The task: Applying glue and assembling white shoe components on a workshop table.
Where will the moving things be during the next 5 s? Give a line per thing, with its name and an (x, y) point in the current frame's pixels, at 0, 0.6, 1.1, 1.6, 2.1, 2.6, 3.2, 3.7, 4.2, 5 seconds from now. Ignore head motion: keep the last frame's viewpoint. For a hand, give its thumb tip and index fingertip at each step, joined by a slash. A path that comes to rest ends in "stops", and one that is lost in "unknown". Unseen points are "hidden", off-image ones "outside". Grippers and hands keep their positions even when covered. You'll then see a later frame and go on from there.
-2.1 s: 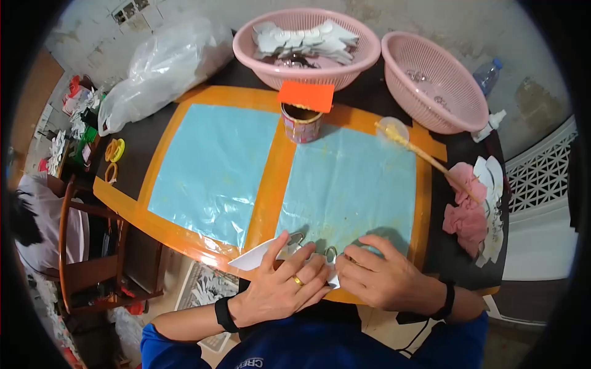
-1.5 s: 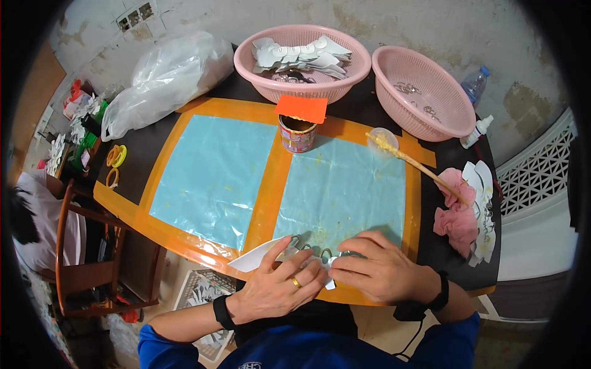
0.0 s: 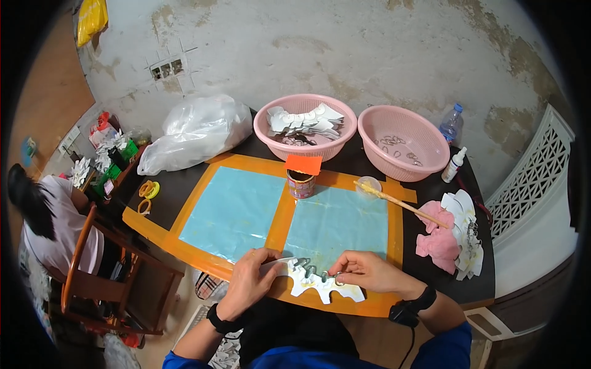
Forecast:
white shoe piece with metal rings: (311, 281) (338, 240) (352, 219) (345, 219) stops
left hand: (279, 268)/(277, 258) (338, 252)/(340, 246) (357, 230)/(359, 223) (353, 233)/(357, 230) (350, 236)/(354, 229) (351, 234)/(353, 218) stops
right hand: (336, 280)/(335, 274) (360, 235)/(358, 234) (371, 225)/(371, 222) (364, 229)/(365, 226) (364, 233)/(365, 228) (361, 234)/(358, 228) (362, 228)/(363, 232) (364, 230)/(368, 225) (362, 233)/(370, 222) (363, 235)/(374, 226)

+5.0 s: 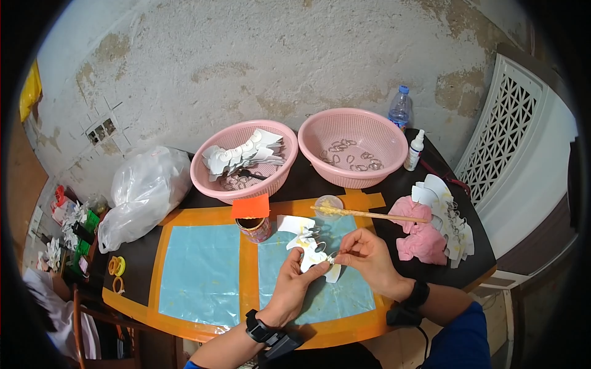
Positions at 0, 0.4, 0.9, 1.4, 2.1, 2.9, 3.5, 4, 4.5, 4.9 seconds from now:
white shoe piece with metal rings: (309, 250) (306, 253) (311, 255) (294, 274) stops
left hand: (326, 263)/(319, 248) (321, 261)/(317, 247) (326, 264)/(321, 258) (316, 304)/(311, 289) (323, 298)/(321, 290) (323, 298)/(325, 291) (324, 300)/(327, 295) (323, 300)/(329, 291) (324, 301)/(327, 295) (322, 301)/(325, 295)
right hand: (338, 260)/(347, 248) (335, 261)/(331, 256) (335, 264)/(335, 260) (332, 297)/(330, 292) (335, 299)/(336, 296) (345, 299)/(338, 301) (349, 298)/(336, 305) (349, 297)/(338, 305) (350, 295)/(336, 306) (351, 295)/(340, 302)

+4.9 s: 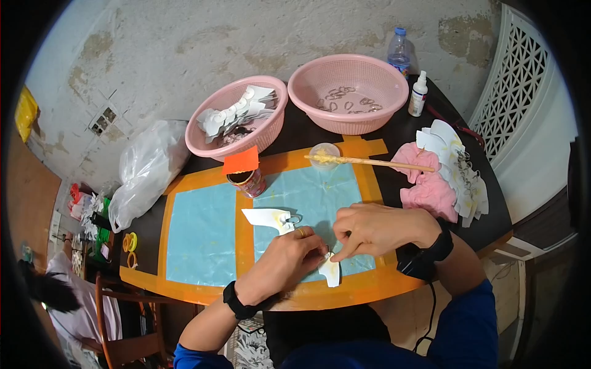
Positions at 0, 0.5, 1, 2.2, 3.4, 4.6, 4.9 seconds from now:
white shoe piece with metal rings: (288, 230) (287, 233) (288, 233) (286, 230) (286, 238) (288, 244) (287, 245)
left hand: (319, 259)/(321, 252) (318, 262)/(324, 255) (314, 264)/(319, 257) (314, 260)/(315, 252) (308, 271)/(327, 255) (322, 268)/(322, 259) (321, 267)/(321, 259)
right hand: (350, 253)/(337, 261) (346, 251)/(344, 256) (337, 254)/(337, 248) (338, 260)/(339, 255) (341, 255)/(342, 249) (334, 253)/(334, 249) (337, 252)/(332, 249)

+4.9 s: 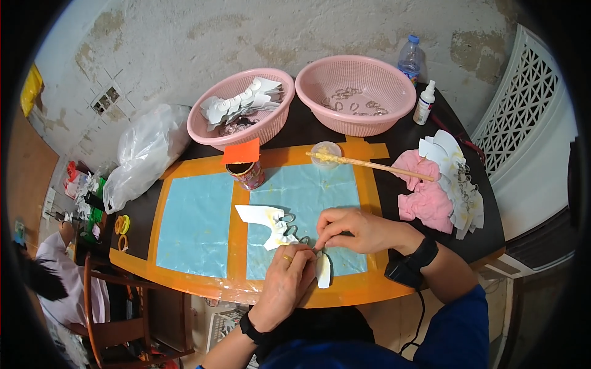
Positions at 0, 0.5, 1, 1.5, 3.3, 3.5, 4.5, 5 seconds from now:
left hand: (312, 265)/(314, 257) (312, 266)/(312, 256) (317, 264)/(318, 247) (315, 261)/(315, 248) (315, 262)/(314, 255) (313, 270)/(317, 261) (309, 281)/(320, 265) (304, 279)/(310, 264)
right hand: (330, 251)/(325, 248) (328, 255)/(330, 251) (330, 253)/(332, 246) (329, 255)/(330, 248) (331, 251)/(331, 249) (332, 255)/(331, 252) (340, 259)/(326, 260) (348, 261)/(331, 260)

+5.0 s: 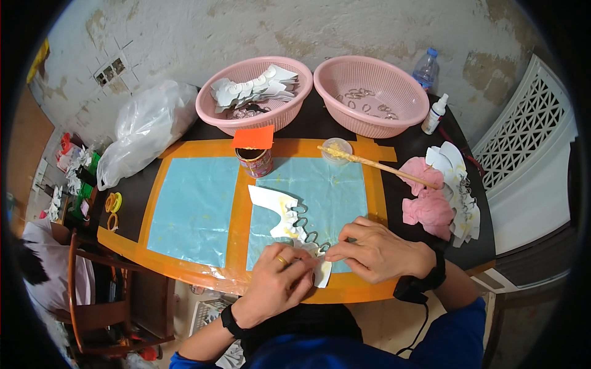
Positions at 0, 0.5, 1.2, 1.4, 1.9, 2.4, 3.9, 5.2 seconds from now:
white shoe piece with metal rings: (291, 232) (288, 229) (289, 230) (287, 227) (289, 221) stops
left hand: (306, 273)/(315, 259) (316, 259)/(310, 246) (309, 260)/(305, 252) (309, 256)/(302, 242) (311, 250)/(320, 228) (309, 257)/(307, 241) (305, 250)/(305, 232) (308, 259)/(317, 250)
right hand: (352, 258)/(336, 256) (354, 257)/(336, 253) (343, 277)/(335, 273) (339, 279)/(330, 274) (340, 279)/(329, 275) (339, 280)/(331, 273) (340, 282)/(328, 274) (347, 264)/(329, 256)

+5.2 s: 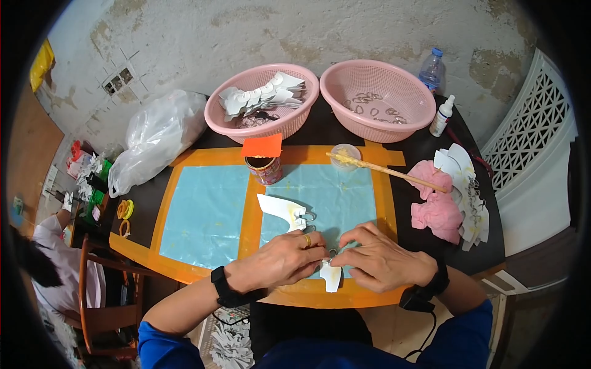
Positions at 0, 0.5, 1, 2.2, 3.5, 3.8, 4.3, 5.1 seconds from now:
white shoe piece with metal rings: (297, 227) (299, 226) (299, 225) (301, 225) (298, 240) (299, 236) (300, 238) (311, 241)
left hand: (317, 265)/(326, 256) (322, 265)/(328, 257) (323, 262)/(327, 254) (311, 267)/(323, 261) (304, 292)/(321, 271) (309, 290)/(324, 268) (312, 284)/(329, 264) (302, 264)/(287, 246)
right hand: (356, 270)/(339, 262) (341, 266)/(344, 262) (338, 266)/(342, 263) (345, 274)/(339, 267) (353, 287)/(342, 271) (357, 279)/(345, 268) (339, 259)/(330, 243) (331, 264)/(324, 242)

